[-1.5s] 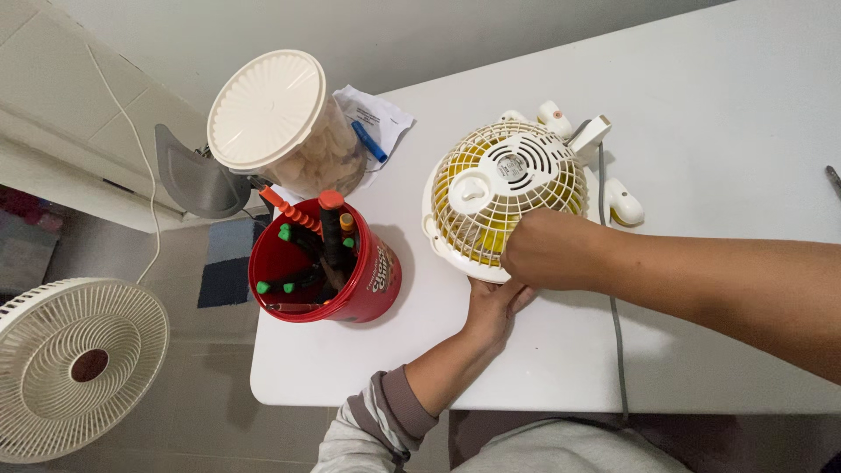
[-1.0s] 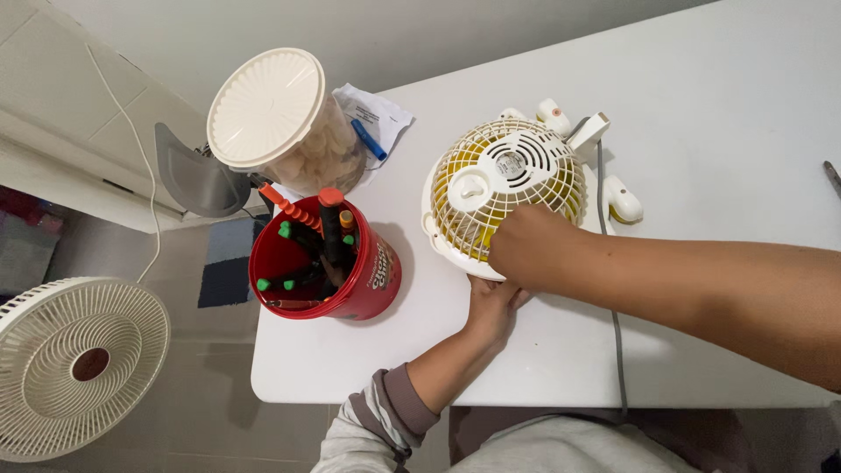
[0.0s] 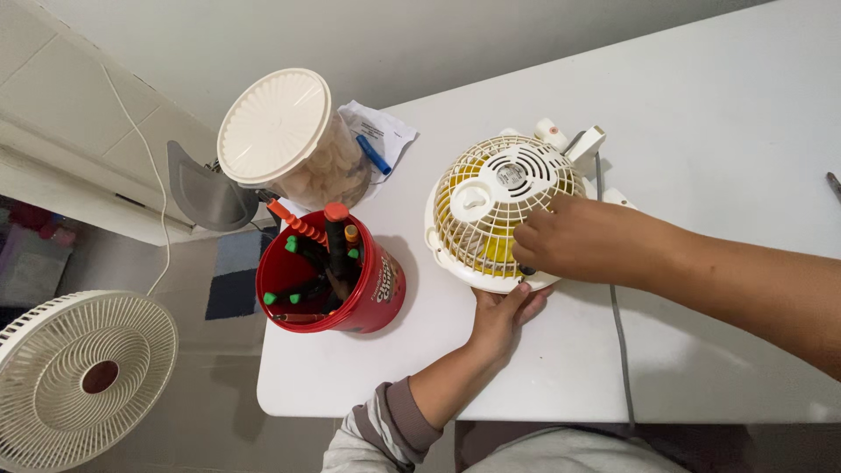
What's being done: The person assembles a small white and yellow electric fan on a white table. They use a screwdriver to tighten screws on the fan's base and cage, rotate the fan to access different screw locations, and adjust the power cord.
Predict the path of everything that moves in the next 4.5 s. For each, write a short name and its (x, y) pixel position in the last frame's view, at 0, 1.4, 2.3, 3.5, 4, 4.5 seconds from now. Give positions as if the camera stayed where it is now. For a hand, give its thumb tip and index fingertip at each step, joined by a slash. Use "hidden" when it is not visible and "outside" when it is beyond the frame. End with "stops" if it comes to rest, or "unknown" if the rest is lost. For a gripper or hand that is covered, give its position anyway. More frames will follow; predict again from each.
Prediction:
black-handled screwdriver: (526, 267) hidden (566, 209) (615, 228) (615, 226) (609, 230)
left hand: (525, 286)/(512, 262) (534, 280)/(521, 260) (516, 273)/(495, 257) (576, 256)/(602, 254) stops
right hand: (553, 253)/(544, 246) (540, 283)/(549, 270) (569, 232)/(572, 202) (608, 238)/(615, 212) (609, 237)/(613, 212) (598, 243)/(609, 202)

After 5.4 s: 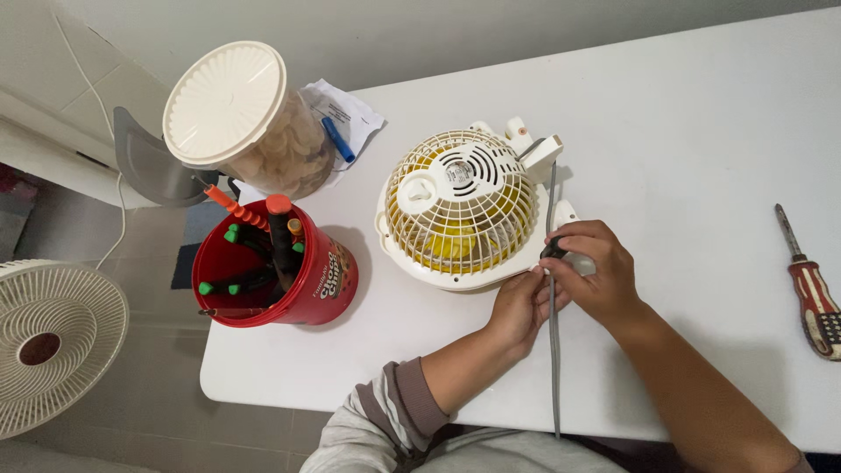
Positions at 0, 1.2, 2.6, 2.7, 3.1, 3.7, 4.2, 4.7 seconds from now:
left hand: (535, 267)/(558, 266) (543, 272)/(560, 272) (557, 285)/(560, 270) stops
right hand: (545, 258)/(567, 238) (547, 262)/(558, 242) (561, 260)/(562, 243) (559, 260)/(559, 242) (563, 257)/(563, 238) (550, 258)/(559, 234) (556, 256)/(574, 236) (558, 259)/(570, 240)

